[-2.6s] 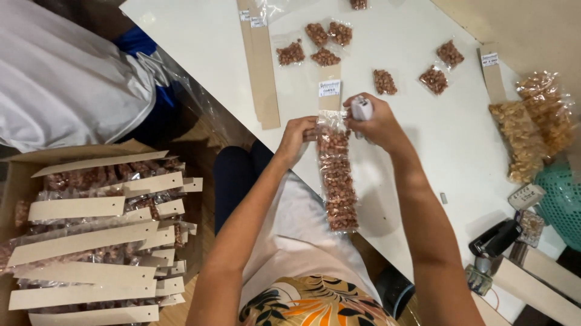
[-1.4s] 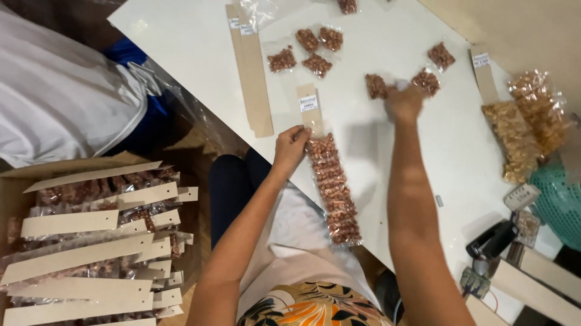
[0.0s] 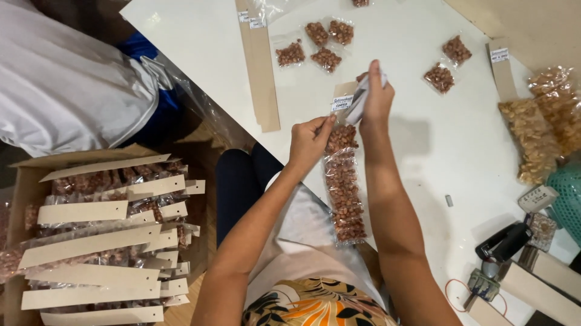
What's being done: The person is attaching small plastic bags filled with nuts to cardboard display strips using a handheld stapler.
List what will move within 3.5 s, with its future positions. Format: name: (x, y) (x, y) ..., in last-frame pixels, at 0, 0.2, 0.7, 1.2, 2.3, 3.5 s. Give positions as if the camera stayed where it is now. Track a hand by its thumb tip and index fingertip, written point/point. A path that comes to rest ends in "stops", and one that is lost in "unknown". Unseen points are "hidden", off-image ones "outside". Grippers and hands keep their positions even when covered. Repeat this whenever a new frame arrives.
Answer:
small white stapler: (363, 98) (357, 99) (393, 122) (365, 222) (339, 178) (338, 160)
cardboard display strip with nut bags: (343, 165) (344, 166) (329, 152) (326, 153) (326, 159) hidden
small bag of nuts: (341, 138) (341, 139) (323, 123) (320, 121) (321, 127) hidden
left hand: (331, 121)/(336, 125) (334, 120)/(325, 141) (310, 106)/(306, 123) (307, 107)/(295, 126) (309, 115)/(310, 115) (241, 157)/(229, 140)
right hand: (378, 62)/(360, 81) (370, 62)/(359, 84) (372, 124)/(378, 125) (353, 231)/(354, 201) (336, 188)/(334, 164) (325, 167)/(325, 151)

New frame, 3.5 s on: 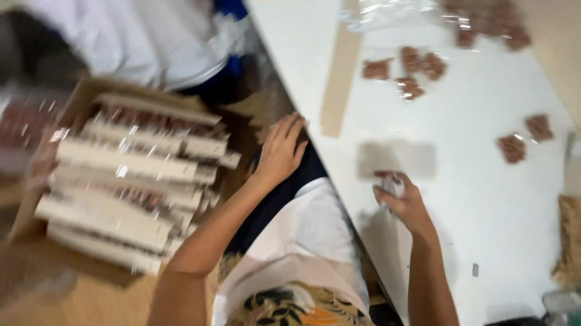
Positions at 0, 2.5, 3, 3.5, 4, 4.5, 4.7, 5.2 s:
small white stapler: (391, 188) hidden (494, 153) (497, 172) (515, 207) (423, 185) (393, 166) (443, 172)
labelled cardboard display strip: (341, 74) (341, 74) (341, 74) (341, 74) (341, 74) (349, 87) (344, 84) (364, 81)
large clear plastic bag: (409, 13) hidden hidden hidden (496, 58) stops
right hand: (376, 188)/(382, 173) (474, 121)/(471, 118) (473, 161)/(486, 148) (482, 168)/(499, 163) (504, 198)/(511, 197) (406, 182)/(427, 172) (390, 172)/(402, 160) (415, 171)/(424, 165)

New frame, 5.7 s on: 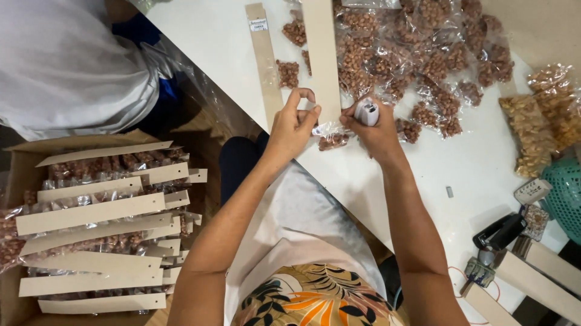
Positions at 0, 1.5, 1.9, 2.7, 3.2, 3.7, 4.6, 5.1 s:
small white stapler: (367, 112) (373, 102) (394, 111) (374, 123) (387, 120) (365, 120) (365, 124) (343, 142)
labelled cardboard display strip: (322, 54) (373, 62) (349, 68) (338, 78) (352, 83) (367, 84) (292, 70) (305, 70)
small bag of nuts: (333, 139) (349, 140) (341, 143) (340, 157) (343, 163) (345, 160) (311, 154) (313, 161)
small bag of nuts: hidden hidden (378, 145) (342, 150) (346, 158) (348, 155) (310, 149) hidden
small bag of nuts: hidden hidden hidden (328, 122) (328, 122) (328, 122) (335, 128) (318, 140)
left hand: (318, 112)/(314, 102) (346, 125)/(341, 139) (336, 133)/(339, 129) (330, 138)/(336, 135) (339, 140)/(342, 140) (337, 144)/(336, 150) (295, 127)/(294, 122) (306, 126)/(309, 127)
right hand: (339, 122)/(346, 115) (395, 67)/(375, 77) (372, 106)/(386, 106) (355, 131)/(357, 125) (403, 93)/(387, 104) (388, 86)/(363, 84) (344, 137)/(353, 128) (326, 149)/(341, 135)

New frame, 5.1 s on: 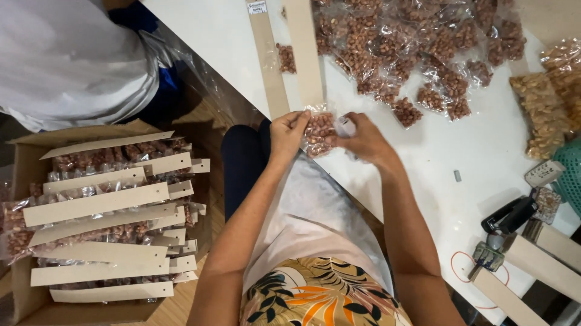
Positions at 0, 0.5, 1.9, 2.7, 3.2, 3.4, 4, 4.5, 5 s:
small white stapler: (347, 129) (368, 93) (397, 127) (360, 100) (359, 102) (350, 105) (380, 102) (363, 111) (358, 103)
labelled cardboard display strip: (306, 54) (368, 55) (341, 73) (329, 82) (352, 82) (341, 81) (303, 92) (325, 82) (349, 78)
small bag of nuts: (316, 149) hidden (334, 169) (335, 176) hidden hidden hidden hidden hidden
small bag of nuts: (320, 127) (346, 133) (336, 147) hidden hidden hidden hidden hidden hidden
small bag of nuts: (407, 112) (407, 112) (362, 150) (336, 147) (345, 147) (340, 150) (328, 147) hidden hidden
small bag of nuts: hidden hidden hidden hidden hidden hidden (351, 117) (336, 134) (345, 142)
left hand: (308, 113)/(311, 114) (338, 118)/(338, 127) (328, 125)/(327, 119) (324, 127)/(326, 129) (334, 131)/(331, 144) (326, 134)/(325, 145) (308, 130)/(309, 128) (321, 118)/(326, 119) (334, 124)/(333, 137)
right hand: (329, 136)/(344, 121) (384, 59)/(365, 71) (377, 146)/(373, 125) (352, 110)/(351, 95) (369, 68)/(358, 64) (355, 74)/(345, 86) (359, 109)/(366, 104) (344, 118)/(348, 114) (369, 62)/(354, 66)

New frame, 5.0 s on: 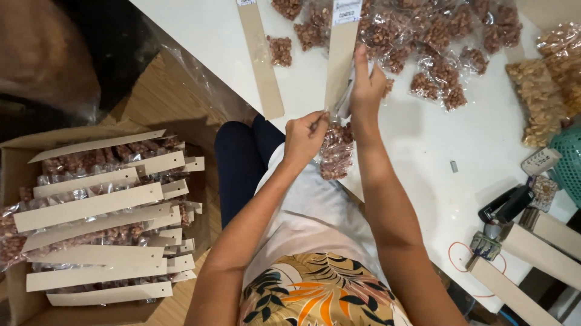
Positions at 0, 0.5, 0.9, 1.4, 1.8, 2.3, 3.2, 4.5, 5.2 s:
small white stapler: (350, 93) (375, 81) (403, 95) (357, 90) (359, 89) (395, 78) (384, 77) (411, 91) (360, 81)
labelled cardboard display strip: (340, 68) (319, 81) (320, 85) (321, 82) (347, 77) (313, 93) (337, 94) (327, 115) (334, 110)
small bag of nuts: hidden hidden (360, 126) (331, 124) (345, 129) (328, 125) hidden hidden hidden
small bag of nuts: hidden hidden hidden hidden hidden hidden hidden (375, 106) (335, 119)
left hand: (326, 116)/(325, 130) (316, 117)/(320, 117) (314, 111)/(316, 106) (316, 109)/(321, 113) (333, 114)/(337, 118) (311, 110)/(313, 110) (328, 105)/(331, 109) (316, 105)/(319, 101) (324, 97)/(329, 103)
right hand: (358, 50)/(344, 55) (362, 97)/(374, 78) (372, 108)/(380, 97) (336, 101)/(345, 84) (376, 45)/(353, 48) (370, 76)/(386, 75) (385, 51)/(377, 54) (388, 101)/(393, 95) (339, 92)/(346, 83)

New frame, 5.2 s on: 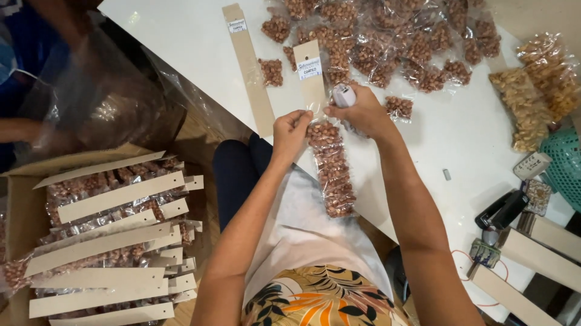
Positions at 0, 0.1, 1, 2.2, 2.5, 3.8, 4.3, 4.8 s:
small white stapler: (344, 97) (351, 91) (425, 93) (352, 93) (350, 90) (356, 86) (361, 85) (389, 125)
labelled cardboard display strip: (321, 125) (322, 125) (322, 137) (339, 145) (336, 146) (339, 158) (339, 174) (55, 212)
small bag of nuts: (399, 108) (399, 108) (397, 110) (338, 132) (333, 133) hidden hidden hidden
left hand: (311, 113)/(317, 119) (311, 114)/(315, 122) (308, 119)/(312, 119) (329, 115)/(329, 130) (320, 118)/(320, 129) (325, 116)/(331, 118) (326, 135)/(330, 134) (51, 219)/(65, 213)
right hand: (324, 108)/(332, 99) (335, 88)/(340, 88) (405, 83)/(419, 88) (368, 50)/(355, 70) (353, 60)/(348, 77) (366, 49)/(356, 60) (355, 69)/(367, 69) (396, 96)/(403, 96)

